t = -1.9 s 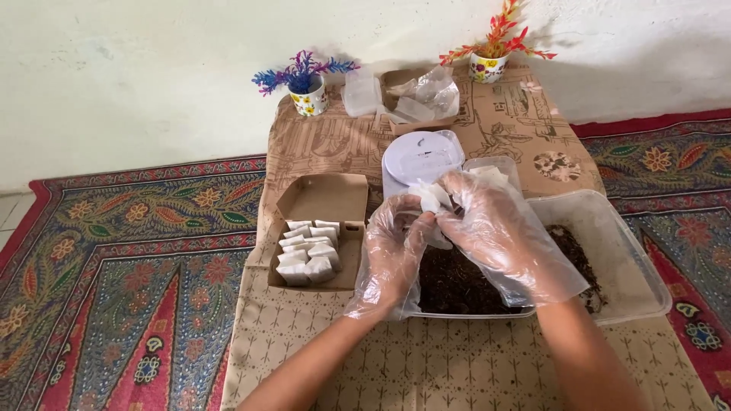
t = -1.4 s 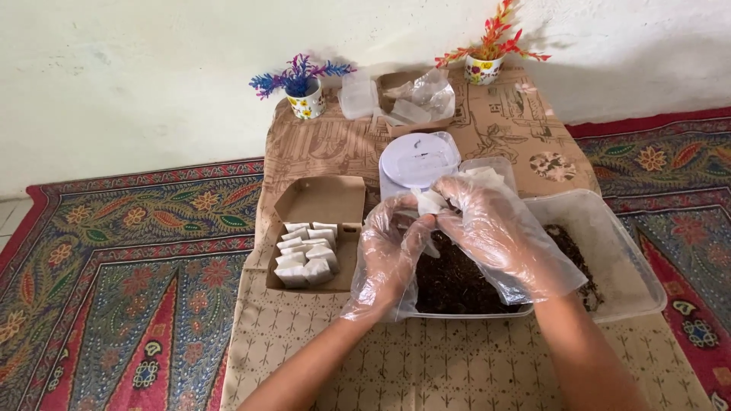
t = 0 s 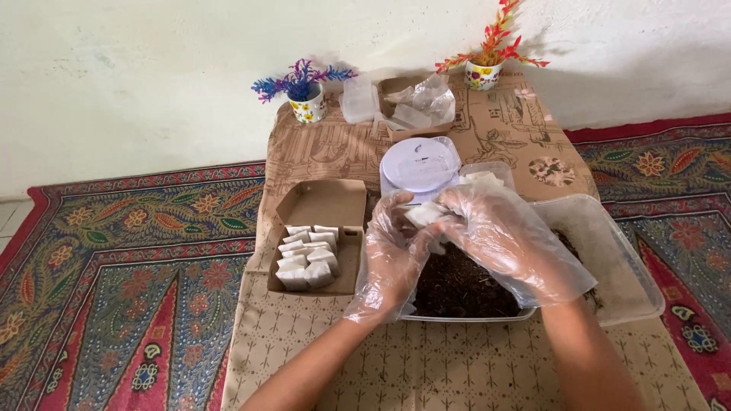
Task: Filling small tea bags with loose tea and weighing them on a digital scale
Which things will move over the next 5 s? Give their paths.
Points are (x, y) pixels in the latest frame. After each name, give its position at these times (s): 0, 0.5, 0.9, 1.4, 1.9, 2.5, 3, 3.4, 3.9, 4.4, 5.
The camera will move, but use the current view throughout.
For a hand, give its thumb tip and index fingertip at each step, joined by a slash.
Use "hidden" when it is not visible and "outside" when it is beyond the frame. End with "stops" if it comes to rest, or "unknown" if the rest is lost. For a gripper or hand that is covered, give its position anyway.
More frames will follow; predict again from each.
filled white tea bag: (424, 213) (460, 207) (422, 147) (409, 147) (409, 139) (415, 139) stops
white paper tea bag: hidden hidden hidden hidden hidden hidden (487, 191) (486, 182) (461, 217) (465, 195) (450, 179)
flat empty white tea bag: hidden hidden hidden hidden hidden hidden (489, 196) (496, 192) (488, 175) (470, 139) (507, 187)
left hand: (442, 223)/(417, 195) (450, 244)/(445, 219) (502, 333)/(505, 299) (505, 311)/(507, 324) (484, 328)/(501, 329) (493, 323)/(505, 319) (492, 317)/(503, 320) (474, 256)/(490, 231) (461, 179)/(475, 161) (450, 162)/(432, 158) (423, 155)/(431, 157)
right hand: (456, 227)/(443, 202) (470, 211)/(456, 190) (434, 153)/(420, 142) (457, 153)/(424, 150) (422, 154)/(413, 159) (456, 191)/(471, 197) (483, 184)/(495, 177) (512, 170)/(503, 174) (500, 155)/(495, 146) (465, 171)/(467, 150) (552, 164)/(523, 181)

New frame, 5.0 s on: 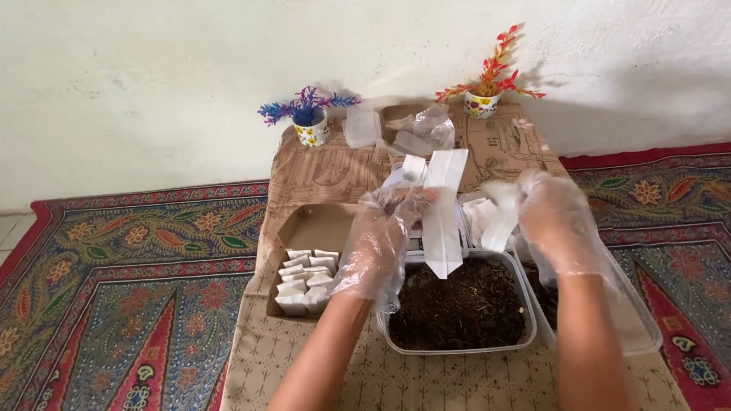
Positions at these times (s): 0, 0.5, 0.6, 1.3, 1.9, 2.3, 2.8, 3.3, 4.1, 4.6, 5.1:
white paper tea bag: (443, 213) (455, 206) (444, 199) (419, 187) (456, 194) (458, 197) (445, 193) (447, 212) (450, 193) (447, 187) (462, 184)
flat empty white tea bag: (499, 219) hidden hidden hidden hidden hidden hidden hidden (482, 228) hidden hidden
left hand: (417, 191)/(425, 192) (383, 207)/(419, 189) (420, 184)/(424, 184) (416, 190)/(416, 176) (429, 209)/(424, 174) (411, 192)/(432, 179) (402, 190)/(425, 185) (426, 207)/(432, 186) (430, 203)/(427, 191) (435, 227)/(415, 187) (386, 204)/(430, 197)
right hand: (542, 199)/(515, 215) (440, 223)/(460, 215) (437, 228)/(440, 192) (455, 219)/(447, 155) (465, 209)/(471, 198) (470, 201)/(473, 201) (453, 197)/(462, 201) (454, 199)/(458, 177) (482, 193)/(488, 184) (462, 219)/(463, 204) (462, 222)/(464, 212)

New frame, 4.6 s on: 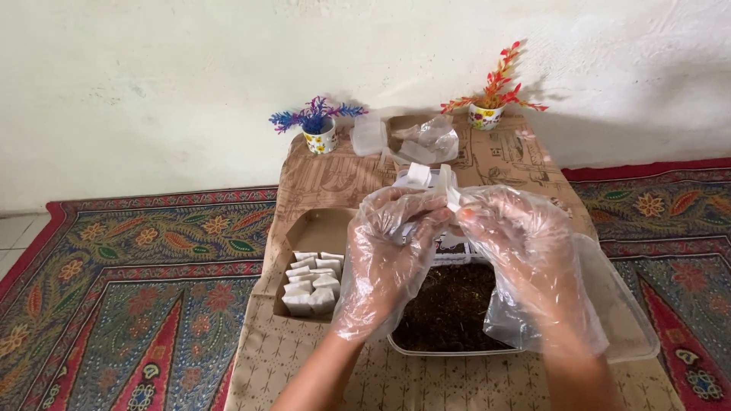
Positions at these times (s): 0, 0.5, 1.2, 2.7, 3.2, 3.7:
white paper tea bag: (449, 190) (463, 186) (470, 187) (471, 188) (468, 187) (463, 185)
left hand: (437, 227)/(419, 189) (391, 206)/(433, 199) (450, 224)/(452, 210) (414, 190)/(463, 212) (427, 205)/(433, 208) (446, 217)/(448, 210)
right hand: (463, 220)/(464, 206) (463, 223)/(465, 214) (468, 220)/(472, 209) (475, 212)/(472, 219) (469, 217)/(465, 211) (470, 214)/(470, 213)

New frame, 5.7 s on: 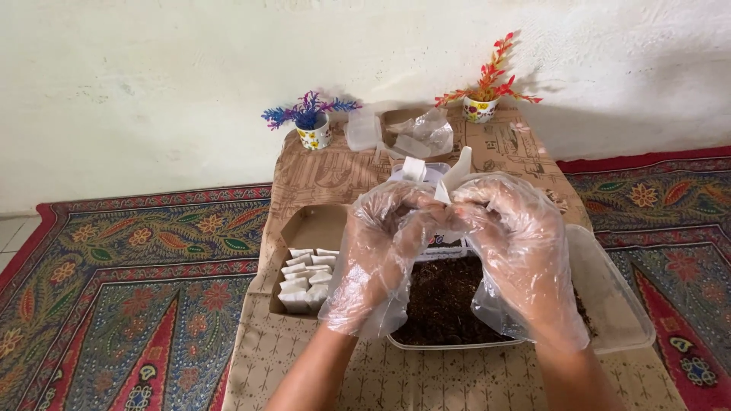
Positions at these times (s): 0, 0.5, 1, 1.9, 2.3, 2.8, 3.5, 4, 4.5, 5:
white paper tea bag: (453, 178) (457, 179) (455, 179) (442, 180) (444, 185) (437, 179) (441, 185) (437, 189) (451, 187) (459, 192)
left hand: (436, 205)/(444, 210) (429, 207)/(454, 203) (447, 210)/(456, 214) (388, 183)/(444, 196) (421, 214)/(437, 209) (408, 229)/(426, 210) (425, 200)/(427, 197) (425, 200)/(426, 174) (413, 210)/(433, 193) (418, 205)/(435, 182)
right hand: (455, 205)/(456, 204) (456, 208)/(455, 205) (459, 202)/(453, 205) (456, 207)/(452, 204) (464, 210)/(462, 212) (450, 209)/(457, 191) (452, 210)/(453, 195) (443, 220)/(451, 191) (455, 212)/(453, 188) (459, 209)/(463, 203)

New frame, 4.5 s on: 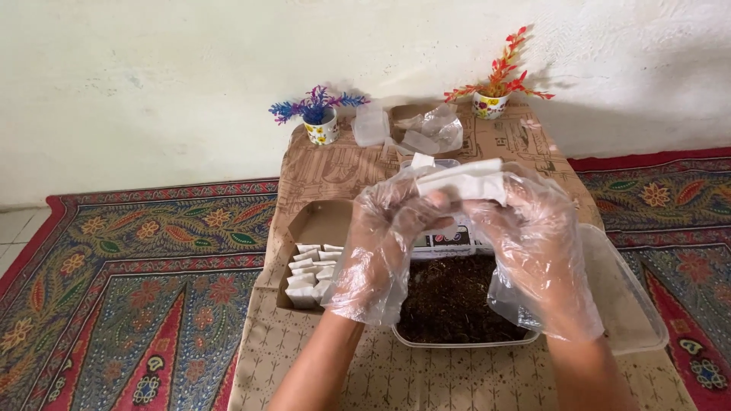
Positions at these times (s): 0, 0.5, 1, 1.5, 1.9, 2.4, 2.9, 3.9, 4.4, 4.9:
white paper tea bag: (461, 183) (470, 188) (446, 182) (415, 156) (407, 152) (428, 161) (430, 196) (441, 243) (432, 233) (414, 222)
left hand: (423, 206)/(443, 188) (428, 200)/(444, 178) (417, 187)/(424, 184) (396, 171)/(400, 154) (389, 170)/(394, 152) (407, 176)/(411, 163) (416, 205)/(417, 203) (430, 241)/(433, 245) (414, 235)/(411, 238) (403, 228)/(405, 228)
right hand: (465, 208)/(463, 183) (468, 205)/(473, 199) (484, 196)/(487, 192) (498, 266)/(481, 256) (409, 281)/(403, 290) (382, 295)/(384, 287) (440, 270)/(424, 259) (473, 244)/(462, 233) (472, 258)/(461, 250) (411, 298)/(410, 298)

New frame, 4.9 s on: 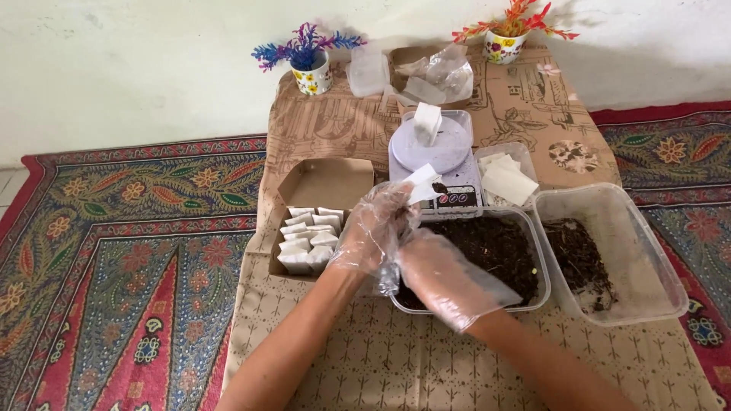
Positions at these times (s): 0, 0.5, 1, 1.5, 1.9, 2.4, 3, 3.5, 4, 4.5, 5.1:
white paper tea bag: (420, 184) (425, 188) (446, 205) (436, 194) (425, 187) (425, 187) (449, 207) (448, 205) (430, 190) (431, 190) (453, 207)
left hand: (408, 190)/(410, 191) (414, 189)/(416, 189) (434, 199)/(430, 201) (421, 197)/(419, 195) (412, 191)/(414, 183) (410, 192)/(420, 188) (437, 202)/(432, 206) (435, 201)/(431, 201) (419, 193)/(421, 186) (422, 193)/(423, 187) (437, 206)/(437, 198)
right hand: (415, 265)/(413, 264) (467, 233)/(455, 223) (481, 211)/(469, 198) (489, 199)/(484, 202) (453, 253)/(445, 254) (453, 253)/(441, 248) (483, 214)/(472, 200) (489, 206)/(481, 198) (454, 255)/(442, 248) (460, 252)/(446, 251) (486, 211)/(480, 200)

